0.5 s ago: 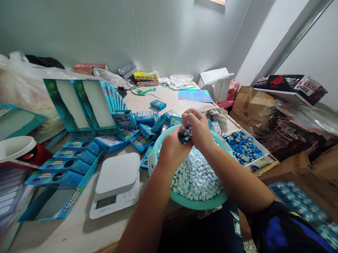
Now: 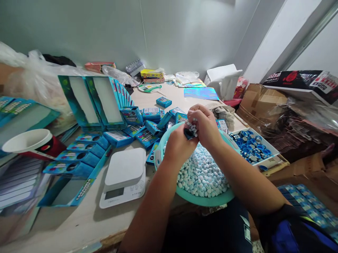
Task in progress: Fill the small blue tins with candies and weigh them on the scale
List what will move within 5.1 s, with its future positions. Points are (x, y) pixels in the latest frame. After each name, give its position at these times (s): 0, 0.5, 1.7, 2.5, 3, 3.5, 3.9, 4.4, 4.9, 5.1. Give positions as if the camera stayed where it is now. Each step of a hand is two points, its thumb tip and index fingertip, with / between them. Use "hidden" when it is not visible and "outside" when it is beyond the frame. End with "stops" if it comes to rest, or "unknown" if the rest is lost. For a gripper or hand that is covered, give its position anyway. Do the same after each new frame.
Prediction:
left hand: (195, 137)/(193, 134) (197, 137)/(194, 134) (197, 135)/(196, 131) (198, 134)/(196, 127) (196, 134)/(193, 127) unknown
right hand: (188, 112)/(191, 117) (187, 113)/(191, 118) (191, 109)/(187, 111) (192, 109)/(184, 114) (191, 106)/(187, 99) (187, 115)/(175, 122) (195, 125)/(193, 132) (198, 119)/(195, 125) (195, 125)/(195, 134) (191, 120)/(195, 132)

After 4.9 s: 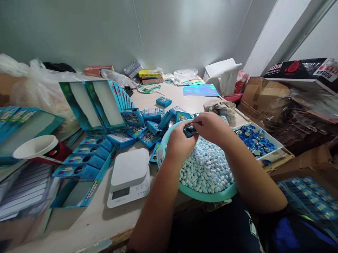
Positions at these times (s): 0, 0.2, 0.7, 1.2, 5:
left hand: (198, 133)/(194, 123) (198, 133)/(194, 123) (198, 133)/(191, 121) (197, 132)/(191, 121) (192, 121)/(192, 122)
right hand: (195, 123)/(196, 131) (191, 118)/(196, 129) (195, 113)/(188, 115) (192, 124)/(190, 125) unknown

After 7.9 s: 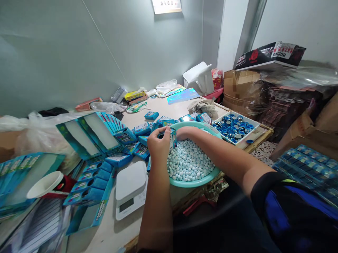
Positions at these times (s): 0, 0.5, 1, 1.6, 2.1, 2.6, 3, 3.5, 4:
handful of blue and white candies: hidden hidden hidden hidden (175, 122) (169, 129) stops
left hand: (169, 127)/(168, 128) (169, 126)/(169, 127) (170, 127)/(171, 127) (178, 129)/(173, 126) (181, 133)/(172, 124) (179, 135)/(175, 131) (180, 138)/(177, 135) (180, 136)/(179, 134) (176, 132)/(170, 127)

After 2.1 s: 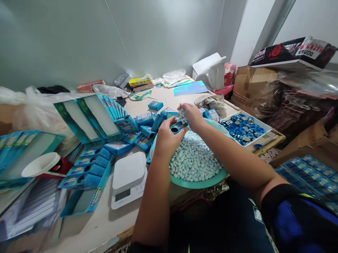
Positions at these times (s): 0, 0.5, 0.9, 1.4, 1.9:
handful of blue and white candies: (182, 115) (175, 122) (177, 125) (178, 124) (177, 122)
left hand: (187, 128)/(178, 117) (185, 131)/(181, 125) (186, 133)/(182, 130) (186, 131)/(184, 129) (182, 126)/(175, 120)
right hand: (180, 105)/(178, 110) (168, 109)/(169, 118) (165, 107)/(168, 120) (174, 97)/(170, 120) (173, 113)/(175, 118)

